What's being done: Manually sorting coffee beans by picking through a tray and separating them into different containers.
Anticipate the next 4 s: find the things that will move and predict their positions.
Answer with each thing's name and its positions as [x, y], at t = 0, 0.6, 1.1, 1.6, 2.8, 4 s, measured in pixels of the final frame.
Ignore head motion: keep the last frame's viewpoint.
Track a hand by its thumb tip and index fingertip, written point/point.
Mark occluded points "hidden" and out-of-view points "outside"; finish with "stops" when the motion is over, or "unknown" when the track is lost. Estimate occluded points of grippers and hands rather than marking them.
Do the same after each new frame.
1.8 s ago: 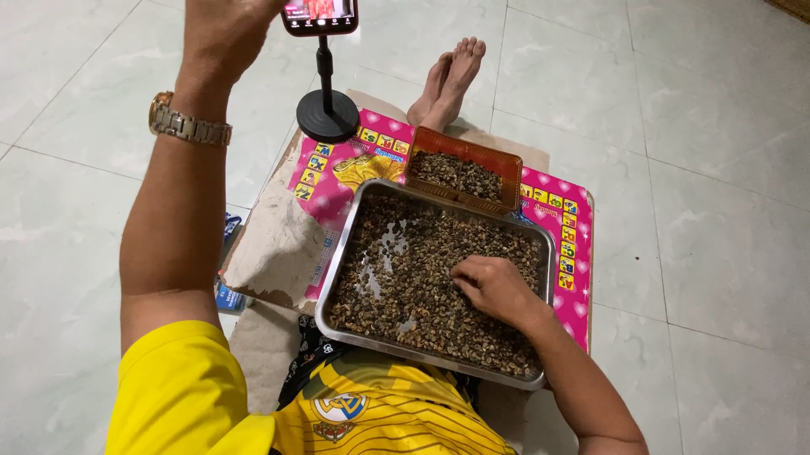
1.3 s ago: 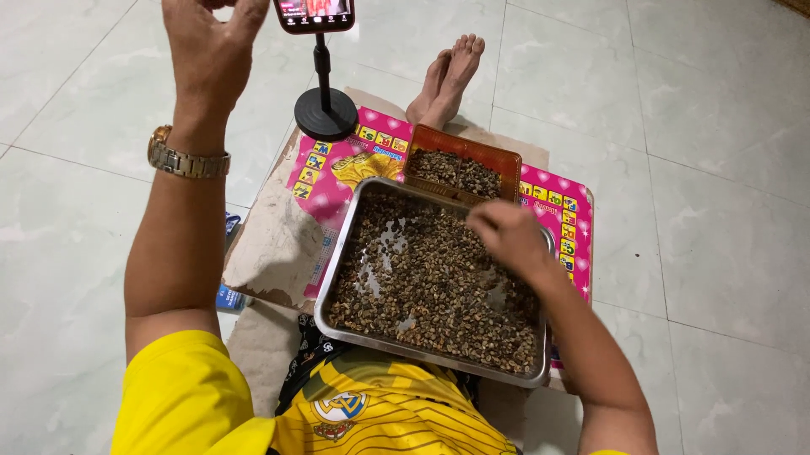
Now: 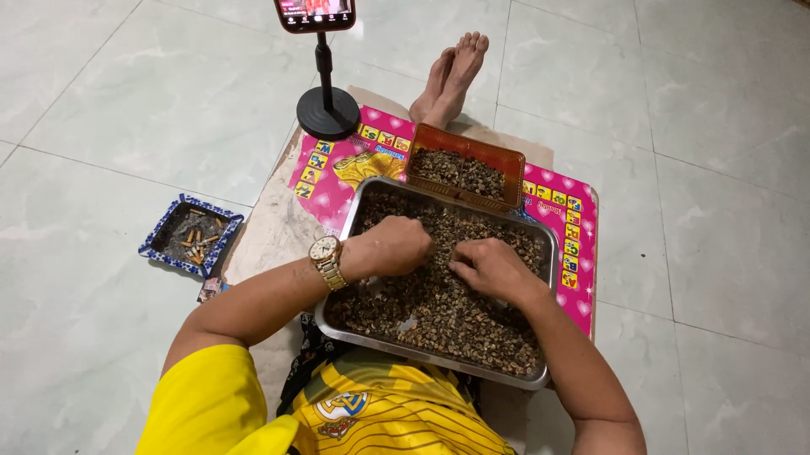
left hand: [423, 257]/[412, 253] [462, 158]/[454, 150] [466, 199]/[447, 196] [430, 247]/[436, 224] [441, 232]/[441, 233] [431, 247]/[425, 242]
right hand: [458, 262]/[462, 265] [456, 258]/[459, 261] [494, 186]/[497, 176] [459, 261]/[462, 243] [495, 200]/[502, 176] [465, 250]/[467, 253]

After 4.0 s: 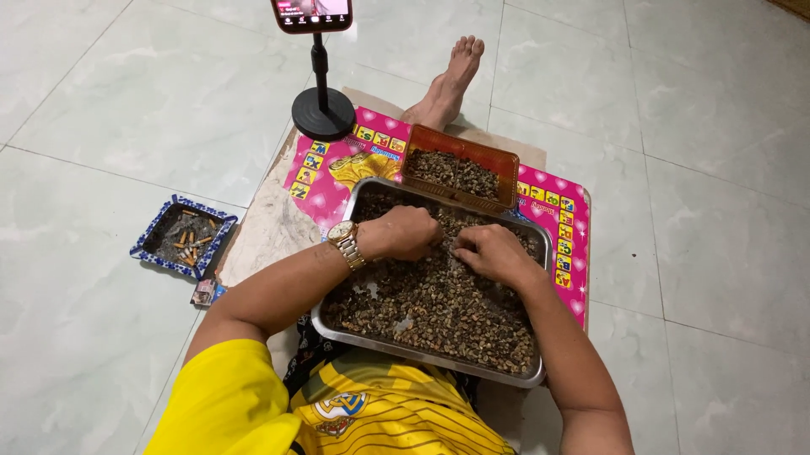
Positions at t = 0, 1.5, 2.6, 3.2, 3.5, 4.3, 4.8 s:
left hand: [428, 247]/[422, 242] [432, 269]/[422, 260] [457, 197]/[456, 194] [450, 227]/[438, 224] [439, 256]/[439, 240] [437, 249]/[437, 247] [446, 247]/[440, 254]
right hand: [461, 251]/[464, 253] [460, 275]/[461, 259] [467, 260]/[469, 256] [469, 235]/[471, 227] [457, 289]/[466, 260] [460, 261]/[462, 261] [467, 248]/[457, 246]

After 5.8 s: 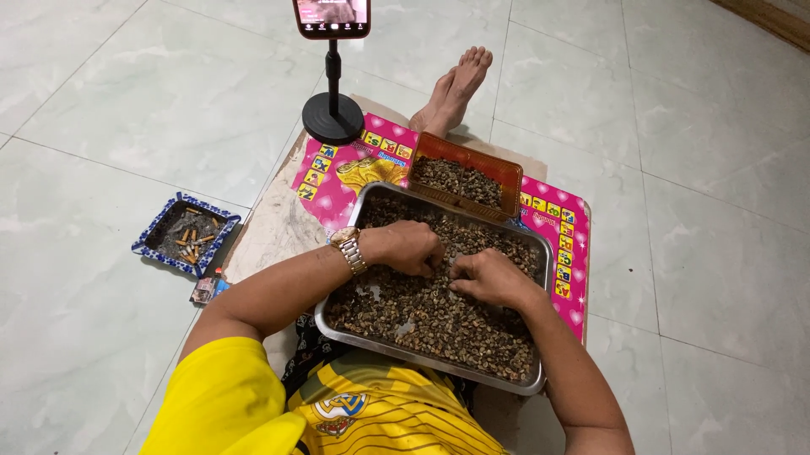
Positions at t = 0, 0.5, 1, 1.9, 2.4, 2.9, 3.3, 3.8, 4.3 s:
left hand: [431, 273]/[431, 266] [434, 264]/[425, 264] [426, 262]/[428, 263] [458, 212]/[465, 213] [422, 299]/[432, 287] [453, 263]/[455, 261] [445, 247]/[452, 251] [434, 260]/[430, 252] [436, 268]/[431, 269]
right hand: [455, 287]/[458, 283] [459, 276]/[460, 278] [463, 278]/[463, 276] [484, 222]/[480, 212] [458, 297]/[450, 280] [461, 255]/[460, 263] [471, 255]/[463, 252] [458, 276]/[463, 266] [460, 263]/[459, 261]

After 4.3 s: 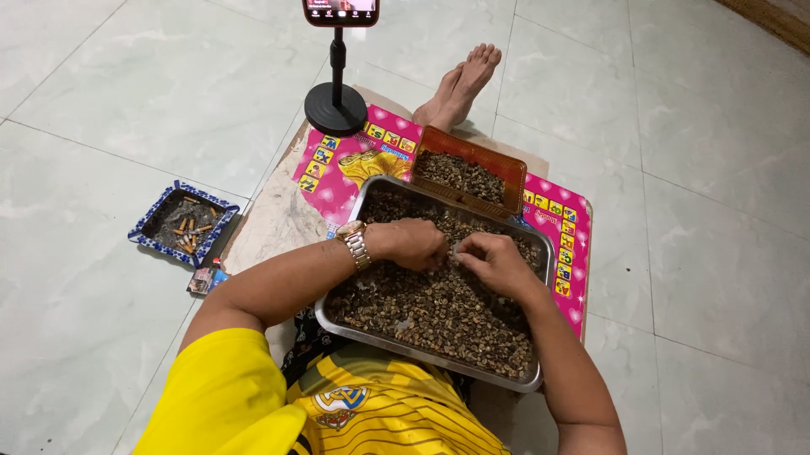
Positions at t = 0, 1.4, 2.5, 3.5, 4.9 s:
left hand: [437, 263]/[431, 264] [436, 256]/[441, 255] [432, 231]/[422, 236] outside unknown
right hand: [460, 259]/[460, 257] [459, 262]/[463, 262] [458, 275]/[456, 273] [460, 274]/[457, 271] [478, 238]/[476, 239]

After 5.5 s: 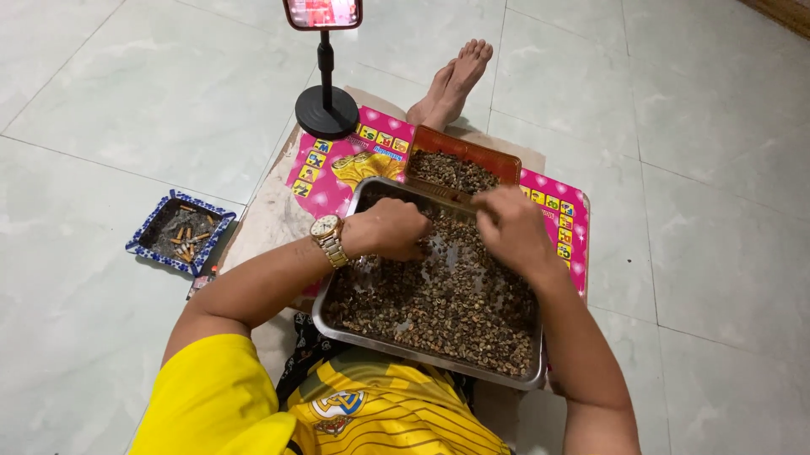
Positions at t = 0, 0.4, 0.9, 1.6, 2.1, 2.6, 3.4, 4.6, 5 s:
left hand: [420, 255]/[414, 240] [428, 261]/[425, 257] [439, 232]/[432, 245] [429, 257]/[420, 256] [437, 266]/[437, 243] [438, 249]/[430, 255] [426, 271]/[422, 265] [427, 276]/[426, 269] [433, 281]/[437, 270]
right hand: [482, 212]/[472, 204] [459, 271]/[463, 253] [456, 255]/[458, 254] [453, 269]/[448, 251] [466, 247]/[465, 249] [451, 263]/[450, 250] [451, 265]/[456, 265] [447, 281]/[451, 274] [464, 256]/[460, 253]

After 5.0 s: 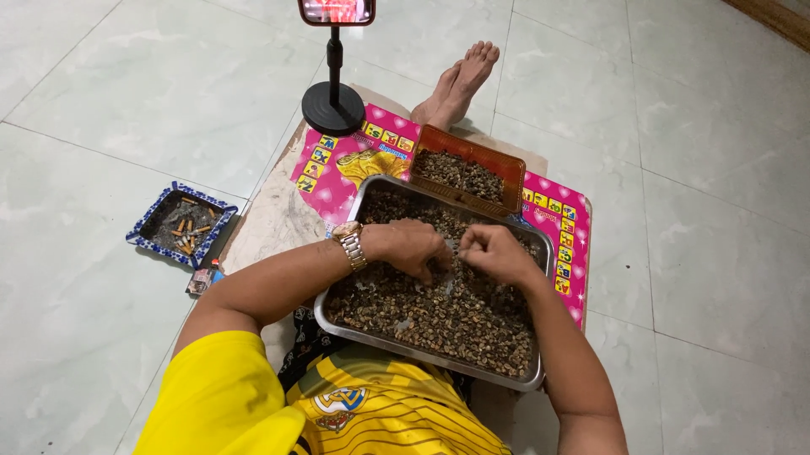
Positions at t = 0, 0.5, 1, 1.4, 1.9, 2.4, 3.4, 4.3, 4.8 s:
left hand: [435, 279]/[438, 269] [442, 247]/[429, 250] [434, 258]/[436, 241] [431, 267]/[424, 264] [443, 244]/[432, 245] [429, 286]/[435, 260] [453, 251]/[432, 251] [446, 254]/[436, 264] [436, 256]/[428, 243]
right hand: [465, 256]/[462, 253] [456, 266]/[452, 252] [456, 270]/[459, 253] [465, 257]/[468, 255] [467, 242]/[471, 246] [448, 283]/[449, 253] [455, 275]/[481, 266] [480, 239]/[475, 245] [451, 272]/[450, 245]

